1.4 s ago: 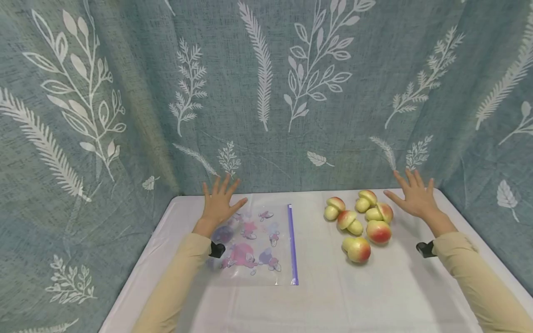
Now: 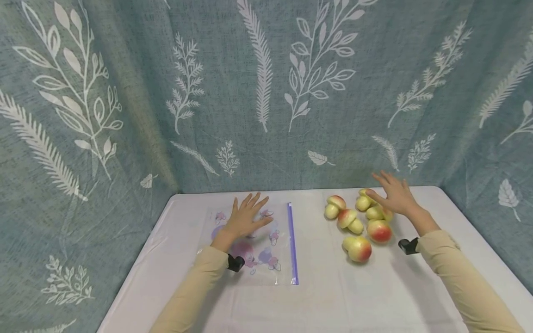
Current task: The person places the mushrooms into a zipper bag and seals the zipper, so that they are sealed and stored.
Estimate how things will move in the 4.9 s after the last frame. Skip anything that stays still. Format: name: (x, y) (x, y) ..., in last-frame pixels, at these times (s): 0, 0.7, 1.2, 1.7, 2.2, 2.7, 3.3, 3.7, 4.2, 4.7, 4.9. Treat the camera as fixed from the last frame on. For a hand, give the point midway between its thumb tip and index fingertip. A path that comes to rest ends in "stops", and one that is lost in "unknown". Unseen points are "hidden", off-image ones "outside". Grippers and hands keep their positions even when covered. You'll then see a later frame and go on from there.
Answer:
left hand: (261, 206) (273, 220) (280, 228) (281, 232) (281, 232) (280, 232) (279, 228) (278, 224) stops
right hand: (357, 183) (346, 187) (340, 190) (338, 190) (338, 191) (337, 192) (336, 191) (332, 194) (327, 195) (323, 196) (322, 196)

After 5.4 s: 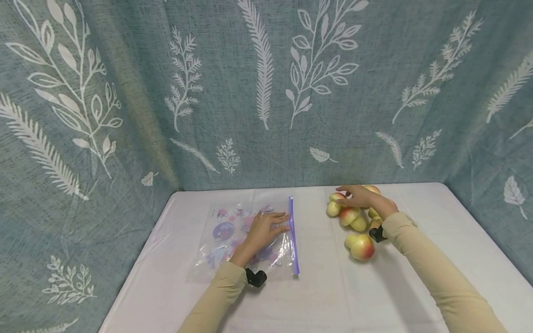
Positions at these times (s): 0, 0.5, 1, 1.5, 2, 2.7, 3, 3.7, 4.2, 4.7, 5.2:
yellow and red toy mushroom: (336, 204) (335, 205) (336, 201) (332, 199) (324, 198) (319, 200) (318, 202) (312, 207) (305, 212) (298, 215) (296, 219)
left hand: (279, 220) (279, 220) (278, 218) (278, 215) (277, 214) (275, 212) stops
right hand: (324, 194) (325, 197) (324, 193) (319, 191) (314, 191) (310, 193) (309, 195) (304, 201) (295, 206) (290, 210) (287, 214)

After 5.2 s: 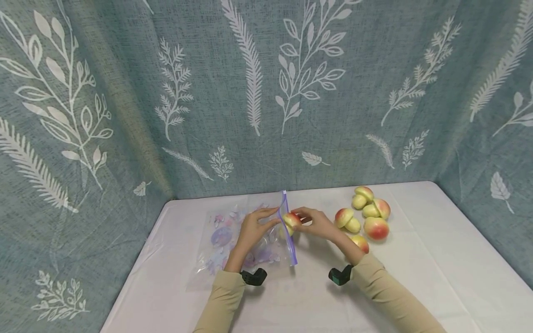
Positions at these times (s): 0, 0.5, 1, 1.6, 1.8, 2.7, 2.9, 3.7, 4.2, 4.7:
yellow and red toy mushroom: (290, 223) (288, 228) (288, 229) (286, 231) (287, 231) (282, 235) (282, 236) (278, 238) (276, 240) (277, 243)

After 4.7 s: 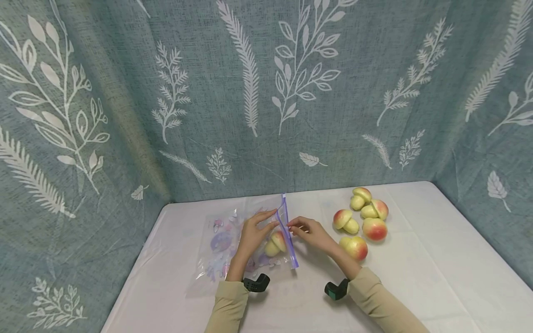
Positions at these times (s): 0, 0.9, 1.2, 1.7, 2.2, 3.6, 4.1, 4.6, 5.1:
right hand: (280, 225) (289, 222) (292, 222) (297, 222) (303, 222) (322, 226) (329, 230) (332, 232) (336, 234)

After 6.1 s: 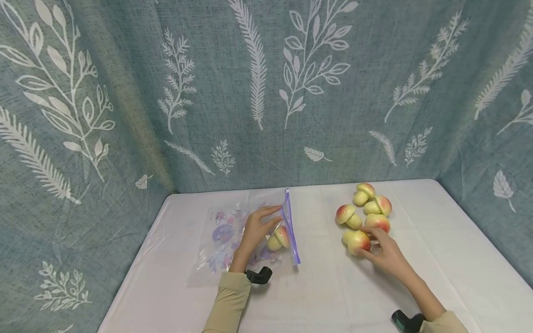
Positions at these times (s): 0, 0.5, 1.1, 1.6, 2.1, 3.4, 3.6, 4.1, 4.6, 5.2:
yellow and red toy mushroom: (356, 241) (353, 239) (345, 233) (335, 231) (322, 229) (307, 231) (306, 231) (301, 232) (299, 231) (297, 229)
right hand: (345, 238) (343, 234) (335, 230) (325, 227) (314, 226) (299, 228) (298, 227) (293, 227) stops

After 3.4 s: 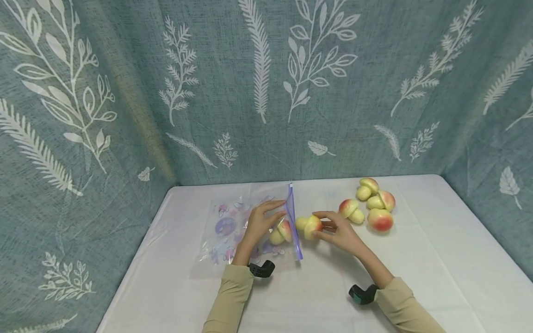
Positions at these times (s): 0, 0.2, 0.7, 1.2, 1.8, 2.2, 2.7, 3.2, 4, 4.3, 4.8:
yellow and red toy mushroom: (310, 227) (309, 227) (303, 228) (302, 226) (300, 224) (297, 224) (294, 225) (292, 226) (289, 230) (286, 230) (284, 231)
right hand: (301, 223) (300, 222) (295, 222) (295, 221) (295, 219) (293, 218) (291, 219) stops

